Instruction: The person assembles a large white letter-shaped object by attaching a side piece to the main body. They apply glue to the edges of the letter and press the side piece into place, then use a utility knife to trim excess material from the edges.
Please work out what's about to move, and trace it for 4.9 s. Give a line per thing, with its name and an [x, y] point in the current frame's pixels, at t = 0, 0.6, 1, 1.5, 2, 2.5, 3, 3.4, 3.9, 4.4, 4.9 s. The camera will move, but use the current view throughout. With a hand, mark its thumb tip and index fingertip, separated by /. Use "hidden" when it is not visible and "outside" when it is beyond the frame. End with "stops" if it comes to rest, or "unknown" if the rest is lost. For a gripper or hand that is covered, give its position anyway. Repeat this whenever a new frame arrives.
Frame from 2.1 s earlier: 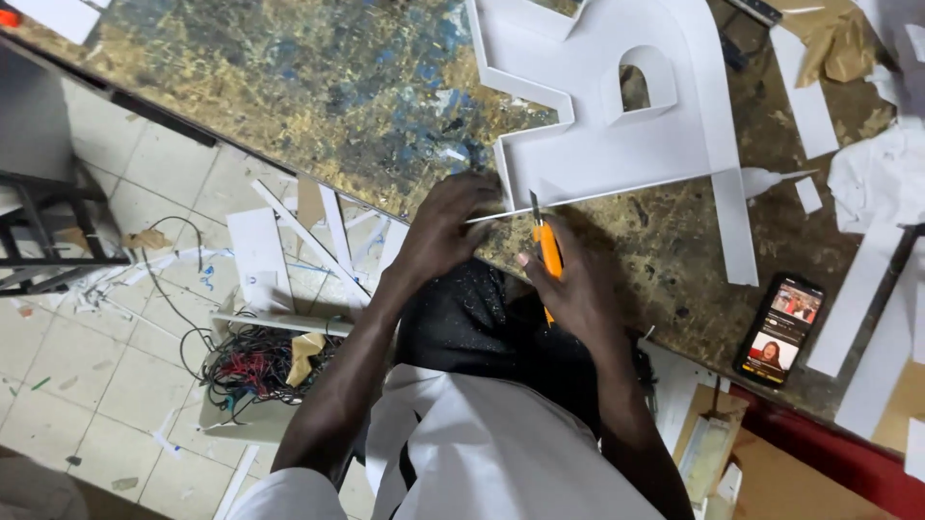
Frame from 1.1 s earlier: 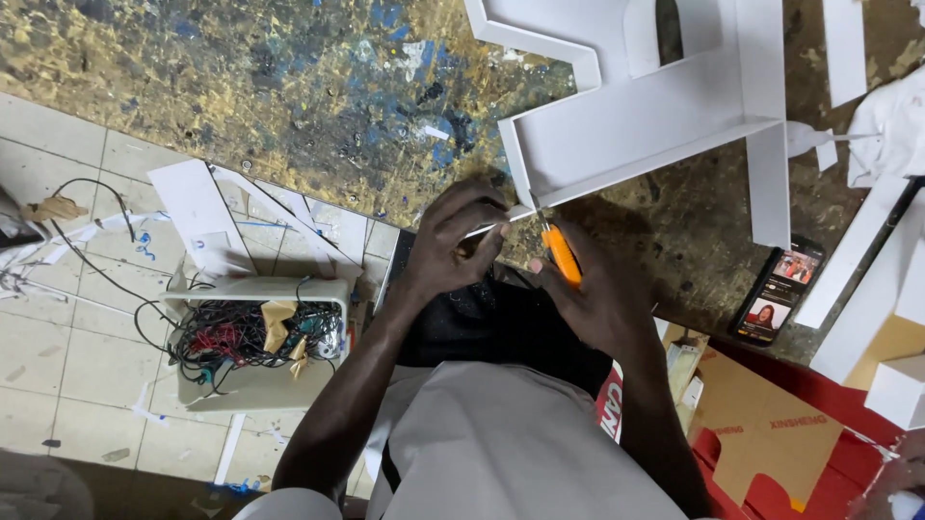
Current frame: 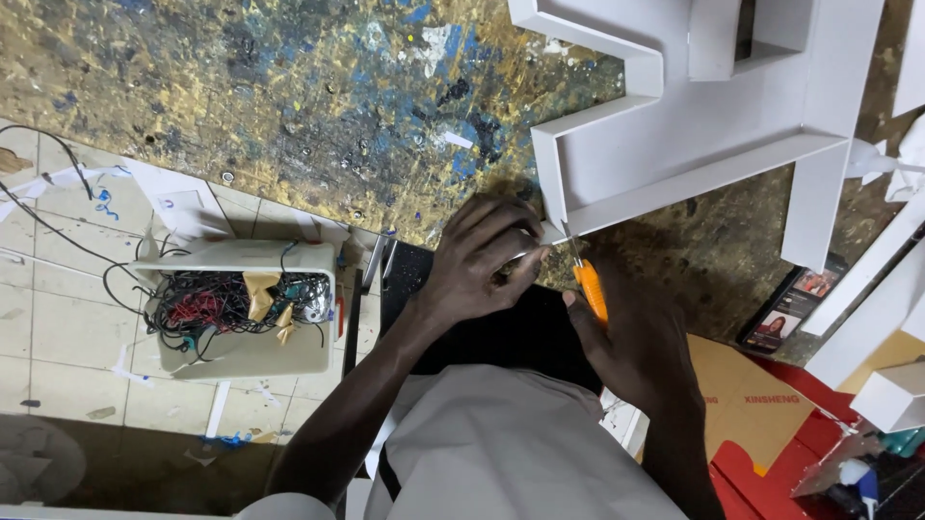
large white letter R: [694, 84] [695, 91] [691, 91] [695, 90] [693, 89] [689, 87] [689, 89] [688, 87] [691, 89] [700, 89] [717, 95]
orange utility knife: [588, 285] [584, 279] [583, 275] [584, 274] [583, 274] [579, 271] [574, 268] [570, 267] stops
short white offcut strip: [532, 246] [538, 245] [537, 243] [540, 240] [545, 233] [545, 230] [543, 230] [543, 229] [545, 230] [550, 242] [519, 246]
left hand: [543, 243]/[542, 248] [546, 241]/[542, 248] [545, 241]/[541, 247] [548, 241]/[540, 247] [543, 241]/[542, 247] [540, 239]/[538, 248] [541, 241]/[536, 246] [539, 240]/[536, 244] [541, 240]/[539, 250] [550, 255]/[544, 254] [521, 249]/[518, 244]
right hand: [565, 300]/[583, 257] [564, 288]/[579, 262] [563, 285]/[579, 257] [563, 287]/[581, 260] [561, 290]/[578, 259] [556, 286]/[573, 256] [555, 281]/[572, 251] [552, 280]/[573, 269] [549, 274]/[571, 269] [553, 282]/[578, 254] [554, 285]/[578, 249]

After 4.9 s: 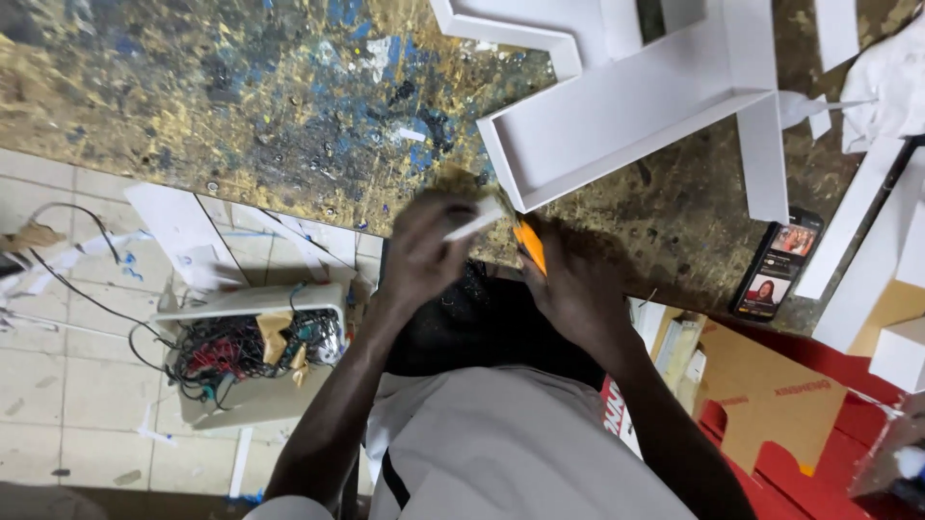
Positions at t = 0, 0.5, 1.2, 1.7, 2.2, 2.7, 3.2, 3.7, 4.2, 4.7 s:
large white letter R: [619, 69] [619, 69] [616, 40] [571, 88] [592, 71] [563, 77] [576, 130] [567, 125] [563, 118] [565, 118]
orange utility knife: [530, 246] [606, 252] [848, 256] [692, 237] [600, 236] [596, 276] [592, 275] [583, 275] [573, 267] [575, 268]
short white offcut strip: [476, 221] [553, 258] hidden hidden hidden hidden hidden hidden hidden hidden
long white offcut strip: [763, 159] [763, 159] [763, 159] [763, 159] [763, 159] [517, 223] [515, 241] [521, 253] [529, 253] [542, 257]
left hand: [477, 223]/[475, 220] [554, 244]/[553, 237] [658, 188]/[677, 138] [548, 237]/[558, 230] [508, 139]/[518, 110] [526, 258]/[539, 235] [527, 251]/[533, 196] [522, 252]/[530, 192] [524, 255]/[526, 212] [517, 252]/[519, 238]
right hand: [519, 261]/[541, 228] [571, 272]/[579, 241] [824, 236]/[845, 225] [677, 240]/[675, 214] [577, 245]/[584, 199] [576, 287]/[582, 249] [580, 294]/[578, 246] [579, 291]/[577, 256] [570, 283]/[571, 250] [571, 288]/[578, 252]

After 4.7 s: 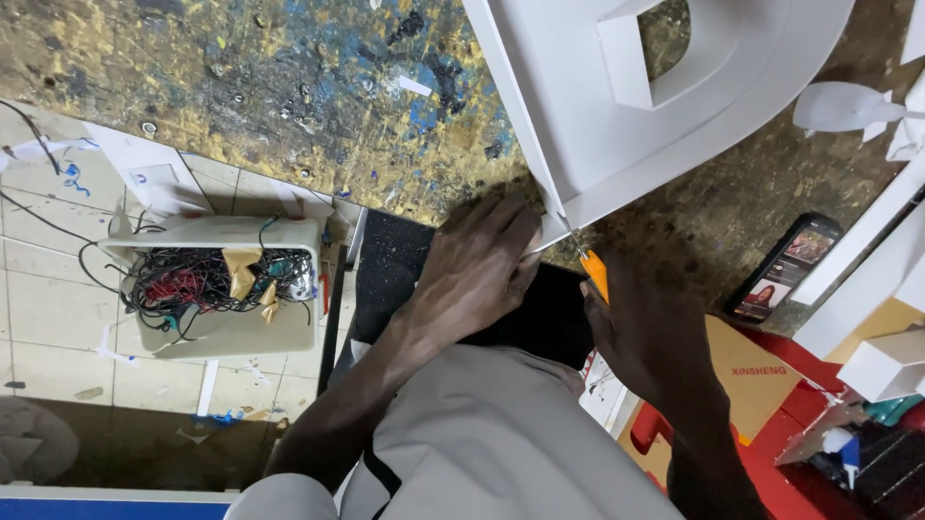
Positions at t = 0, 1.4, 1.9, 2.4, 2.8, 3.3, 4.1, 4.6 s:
large white letter R: [619, 94] [617, 101] [618, 102] [620, 98] [619, 94] [613, 96] [622, 33] [619, 88]
orange utility knife: [593, 270] [583, 262] [579, 262] [572, 255] [577, 261] [567, 257] [880, 260] [584, 278]
long white offcut strip: [546, 235] [547, 234] [548, 235] [547, 237] [547, 236] [524, 235] outside hidden
left hand: [532, 247]/[534, 229] [522, 250]/[533, 237] [519, 248]/[533, 242] [518, 250]/[524, 250] [518, 252]/[521, 252] [509, 243]/[512, 241] [609, 248]/[626, 201] [568, 221]/[570, 200]
right hand: [584, 292]/[598, 251] [575, 293]/[591, 250] [578, 291]/[588, 247] [565, 280]/[584, 239] [556, 273]/[584, 253] [558, 275]/[583, 245] outside/[907, 208] [569, 284]/[586, 260]

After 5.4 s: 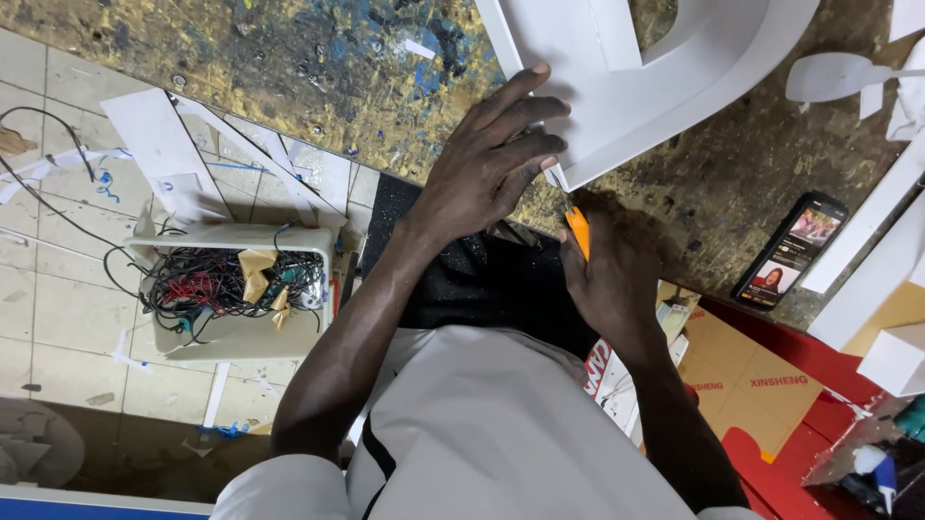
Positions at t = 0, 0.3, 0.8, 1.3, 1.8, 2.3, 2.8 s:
right hand: [567, 242]/[583, 214] [561, 235]/[578, 208] [560, 232]/[579, 207] [555, 226]/[577, 207] [557, 230]/[578, 203] [565, 233]/[581, 209] [570, 240]/[587, 214]

